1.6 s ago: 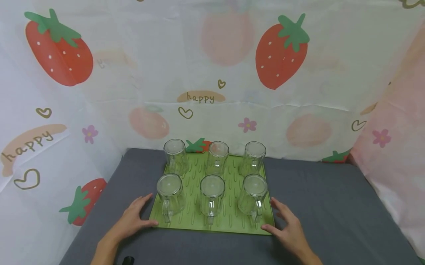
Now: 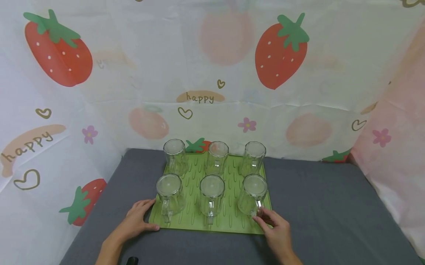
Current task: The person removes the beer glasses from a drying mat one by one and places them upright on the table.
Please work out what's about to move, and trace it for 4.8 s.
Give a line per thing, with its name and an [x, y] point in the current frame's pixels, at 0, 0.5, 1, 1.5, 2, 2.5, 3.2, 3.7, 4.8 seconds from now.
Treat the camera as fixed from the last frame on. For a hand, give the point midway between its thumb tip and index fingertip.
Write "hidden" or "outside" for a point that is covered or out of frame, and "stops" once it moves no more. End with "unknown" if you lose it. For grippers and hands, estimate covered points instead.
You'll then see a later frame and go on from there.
clear glass beer mug: [252, 195] [253, 195] [253, 195] [253, 193] [256, 190] [263, 180] [266, 159] [267, 152] [265, 148]
right hand: [250, 208] [249, 206] [251, 206] [256, 202] [263, 197] [272, 187] [276, 172] [277, 166] [276, 161]

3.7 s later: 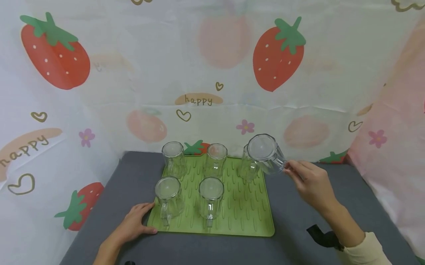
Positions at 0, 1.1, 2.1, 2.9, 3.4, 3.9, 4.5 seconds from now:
clear glass beer mug: [266, 153] [264, 150] [259, 149] [253, 150] [250, 151] [244, 154] [239, 157]
left hand: [159, 212] [158, 213] [146, 182] [187, 136] [210, 132] [226, 135] [233, 145]
right hand: [277, 167] [275, 163] [268, 162] [261, 163] [258, 164] [255, 166] [251, 169]

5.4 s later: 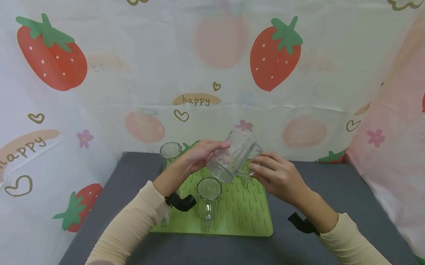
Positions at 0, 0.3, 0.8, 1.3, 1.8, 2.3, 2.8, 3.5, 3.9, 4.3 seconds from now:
clear glass beer mug: [232, 155] [230, 153] [227, 152] [228, 153] [227, 156] [228, 158] [228, 160] [230, 162] stops
left hand: [226, 146] [223, 145] [219, 143] [218, 145] [217, 148] [218, 151] [217, 153] [219, 155] stops
right hand: [245, 169] [245, 169] [250, 161] [255, 155] [256, 154] [254, 155] [250, 159] [251, 160] stops

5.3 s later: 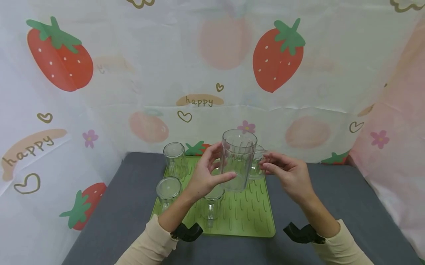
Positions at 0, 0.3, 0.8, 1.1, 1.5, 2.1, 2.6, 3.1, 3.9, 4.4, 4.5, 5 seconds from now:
clear glass beer mug: [237, 160] [242, 156] [252, 150] [258, 147] [264, 142] [274, 139] [278, 137] [284, 135] [290, 143] [292, 149] [291, 151] [289, 153]
left hand: [225, 155] [222, 156] [205, 162] [188, 166] [169, 172] [159, 177] [156, 182] [155, 192] [160, 203] [160, 209] stops
right hand: [258, 158] [262, 156] [271, 152] [277, 150] [281, 149] [286, 147] [289, 146] [293, 145] [295, 152] [294, 159] [294, 160] [289, 162]

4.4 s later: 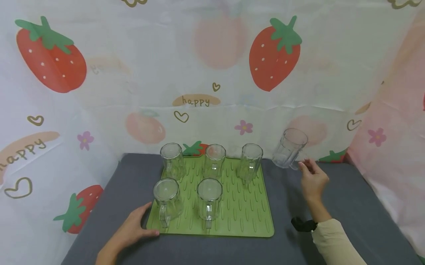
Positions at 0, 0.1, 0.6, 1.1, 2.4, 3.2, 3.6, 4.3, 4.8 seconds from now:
clear glass beer mug: [290, 148] [289, 150] [288, 152] [284, 155] stops
right hand: [293, 158] [292, 159] [288, 161] [284, 163] [283, 165] [272, 165] [256, 173] [228, 193] [215, 207]

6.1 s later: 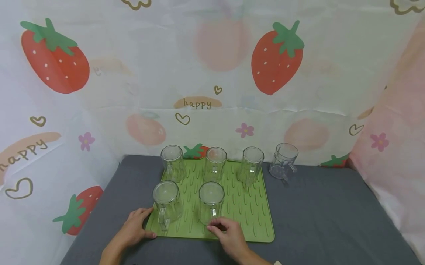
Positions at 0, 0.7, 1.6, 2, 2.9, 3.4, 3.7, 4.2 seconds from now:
clear glass beer mug: [211, 203] [214, 203] [218, 203] [218, 203] [218, 203] [219, 201] [222, 198] [227, 192]
right hand: [205, 220] [221, 211] [227, 211] [227, 211] [230, 207] [233, 203] [235, 200] [241, 195]

